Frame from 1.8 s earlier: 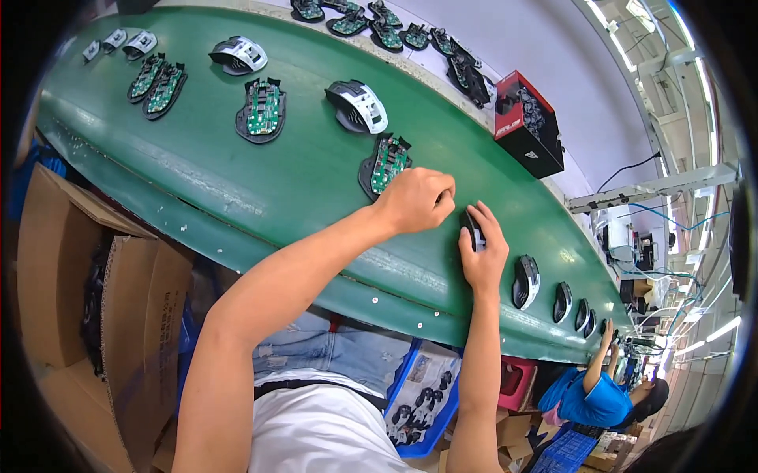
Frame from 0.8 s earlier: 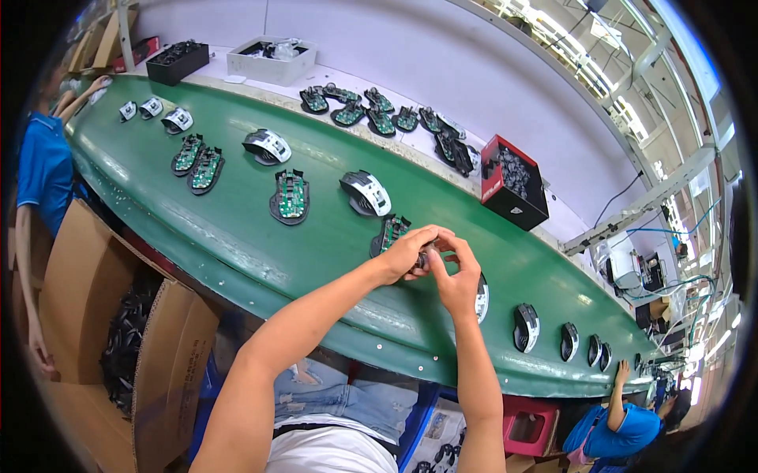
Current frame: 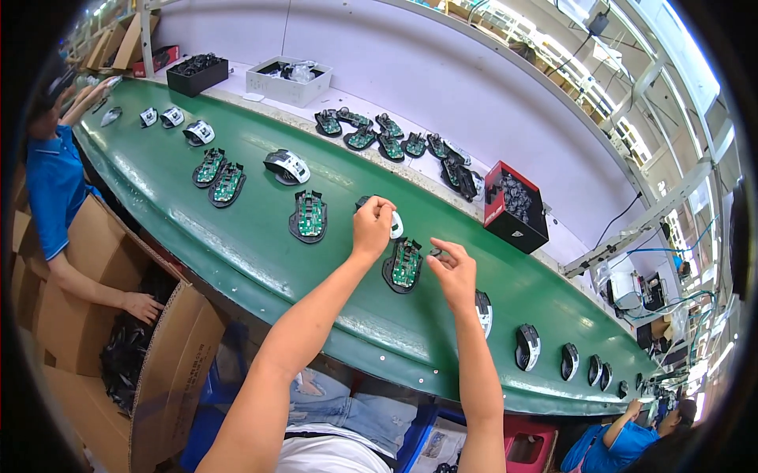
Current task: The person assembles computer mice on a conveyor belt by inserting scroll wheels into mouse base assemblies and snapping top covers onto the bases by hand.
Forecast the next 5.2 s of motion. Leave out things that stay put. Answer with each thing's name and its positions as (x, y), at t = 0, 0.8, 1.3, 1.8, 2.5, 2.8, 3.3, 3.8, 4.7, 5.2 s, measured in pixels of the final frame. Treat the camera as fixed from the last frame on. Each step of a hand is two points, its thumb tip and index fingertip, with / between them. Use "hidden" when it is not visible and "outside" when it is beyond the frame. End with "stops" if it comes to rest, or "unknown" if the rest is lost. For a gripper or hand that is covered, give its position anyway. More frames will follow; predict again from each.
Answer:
black and silver mouse top cover: (392, 221) (392, 221) (392, 221) (392, 221) (427, 217) (412, 249) (407, 261) (410, 277) (423, 277) (428, 284)
black scroll wheel: (435, 252) (418, 248) (408, 246) (413, 245) hidden hidden hidden hidden hidden hidden
left hand: (387, 207)/(393, 210) (395, 214)/(398, 216) (399, 244)/(404, 241) (400, 228)/(404, 226) (365, 192)/(368, 193) (380, 207)/(382, 210) (386, 212)/(388, 215) (389, 214)/(391, 217) (393, 222)/(395, 225) (396, 227)/(399, 229)
right hand: (427, 260)/(433, 240) (411, 252)/(417, 240) (411, 255)/(417, 235) (423, 239)/(427, 219) (415, 218)/(423, 197) (406, 254)/(420, 238) (410, 267)/(409, 246) (418, 261)/(416, 244) (422, 286)/(421, 265) (426, 292)/(428, 273)

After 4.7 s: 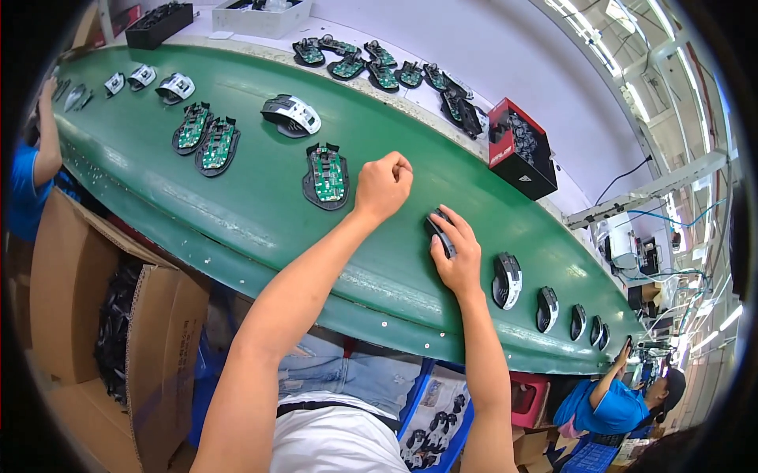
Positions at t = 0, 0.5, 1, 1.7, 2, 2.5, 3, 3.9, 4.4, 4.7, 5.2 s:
black and silver mouse top cover: (442, 233) (449, 240) (507, 282) stops
black and silver mouse top cover: (291, 116) (291, 116) (291, 116) (291, 116) (291, 116) (291, 116) (291, 116) (291, 116) (291, 116) (327, 121) (324, 127)
mouse base with green circuit board: (326, 176) (326, 176) (326, 176) (326, 176) (349, 186) (443, 234) (452, 230) (469, 238) (483, 244) stops
black scroll wheel: hidden hidden (451, 211) (500, 216) (475, 237) (510, 237) (497, 211) (507, 226) stops
left hand: (404, 168)/(406, 171) (408, 174)/(411, 176) (418, 169)/(431, 184) (410, 163)/(404, 170) (345, 187)/(314, 143) (412, 239)/(404, 179) (415, 242)/(419, 190) (416, 214)/(410, 189) (347, 140)/(346, 127) (327, 125)/(324, 106) (319, 117)/(286, 102)
right hand: (436, 240)/(436, 217) (441, 247)/(444, 226) (437, 228)/(450, 203) (427, 197)/(426, 189) (399, 209)/(406, 198) (417, 203)/(430, 186) (429, 210)/(437, 197) (446, 213)/(446, 192) (453, 222)/(448, 197) (460, 223)/(455, 197) (463, 221)/(454, 201)

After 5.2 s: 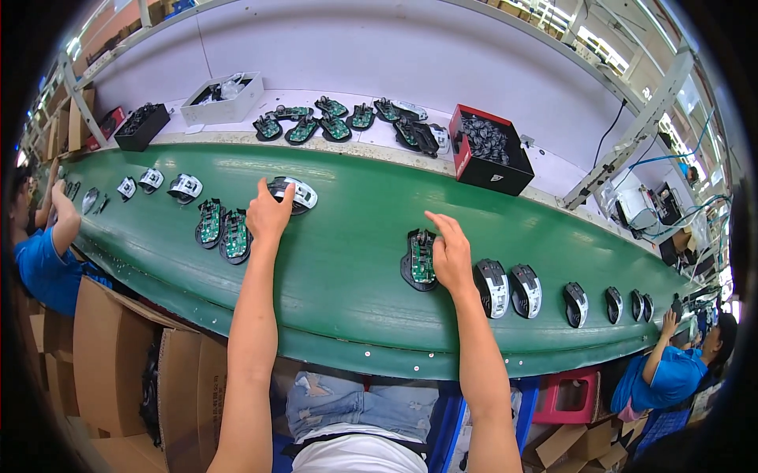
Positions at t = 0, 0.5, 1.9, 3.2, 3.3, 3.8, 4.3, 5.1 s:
black and silver mouse top cover: (294, 194) (343, 208) (439, 257) (450, 268) (457, 268) (441, 267) (427, 282) (407, 242)
mouse base with green circuit board: (419, 260) (419, 260) (400, 271) hidden hidden hidden hidden hidden
left hand: (291, 185)/(263, 179) (344, 213)/(330, 189) (353, 204)/(353, 205) (362, 210)/(363, 213) (363, 211)/(364, 214) (417, 281)/(393, 261) (423, 302)/(396, 288) (378, 232)/(393, 263)
right hand: (443, 240)/(428, 224) (446, 234)/(440, 216) (442, 260)/(447, 237) (447, 232)/(443, 223) (455, 230)/(453, 225) (450, 230)/(446, 234) (445, 241)/(436, 260) (424, 242)/(410, 243)

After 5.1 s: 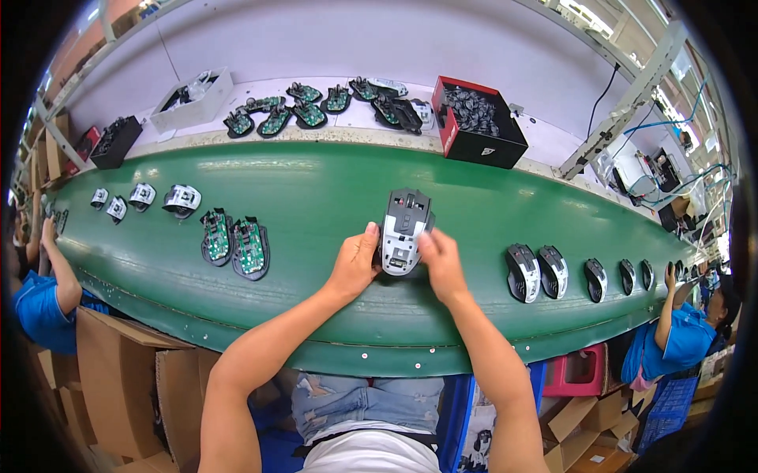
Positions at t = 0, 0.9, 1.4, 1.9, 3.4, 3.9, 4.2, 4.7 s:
black and silver mouse top cover: (404, 232) (385, 248) (396, 251) (382, 229) (392, 257) (477, 253) (488, 266) (488, 266)
black scroll wheel: hidden hidden hidden hidden hidden (353, 243) (363, 261) (353, 269)
left hand: (373, 225)/(391, 256) (361, 238)/(389, 221) (392, 262)/(395, 233) (354, 206)/(367, 224) (377, 221)/(382, 256) (351, 200)/(371, 222) (361, 208)/(384, 220) (338, 214)/(330, 200)
right hand: (423, 231)/(407, 232) (384, 273)/(394, 232) (398, 260)/(401, 233) (393, 260)/(401, 237) (389, 268)/(394, 229) (470, 248)/(485, 229) (360, 267)/(361, 245) (356, 282)/(356, 252)

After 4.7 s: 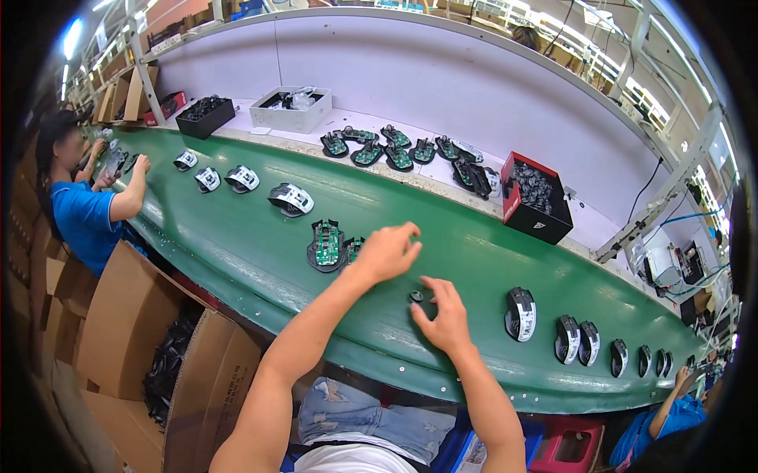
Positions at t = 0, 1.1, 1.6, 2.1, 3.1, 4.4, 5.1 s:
mouse base with green circuit board: (352, 252) (455, 299) (454, 302) (453, 305) (457, 306) (465, 309) (462, 314)
black scroll wheel: (417, 296) (471, 277) (470, 279) (461, 287) (464, 289) (468, 290) (468, 294)
left hand: (418, 248)/(413, 235) (444, 326)/(450, 289) (448, 331)/(453, 295) (452, 333)/(454, 299) (452, 333)/(456, 302) (454, 335)/(460, 304) (458, 339)/(461, 307)
right hand: (417, 306)/(424, 282) (467, 285)/(473, 270) (465, 287)/(474, 271) (461, 291)/(468, 277) (467, 295)/(470, 279) (471, 298)/(472, 280) (488, 278)/(490, 268)

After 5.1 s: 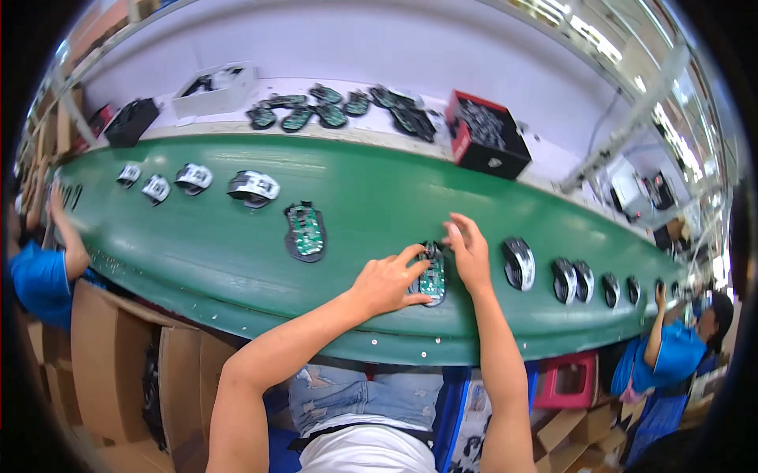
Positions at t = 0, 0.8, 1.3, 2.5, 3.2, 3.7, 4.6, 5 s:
black and silver mouse top cover: (253, 187) (250, 188) (440, 268) (418, 288) (389, 262) (404, 253) (413, 252) (417, 250)
mouse base with green circuit board: (430, 276) (446, 263) (444, 279) hidden hidden hidden hidden hidden
left hand: (430, 301)/(427, 266) (422, 286)/(437, 266) (433, 303)/(431, 289) (410, 263)/(406, 260) (431, 288)/(425, 264) (411, 278)/(412, 247) (399, 285)/(404, 251) (403, 277)/(399, 238)
right hand: (452, 230)/(452, 219) (266, 199)/(258, 170) (454, 273)/(464, 239) (456, 269)/(448, 251) (410, 268)/(416, 231) (420, 273)/(425, 244) (419, 282)/(425, 240) (420, 273)/(428, 247)

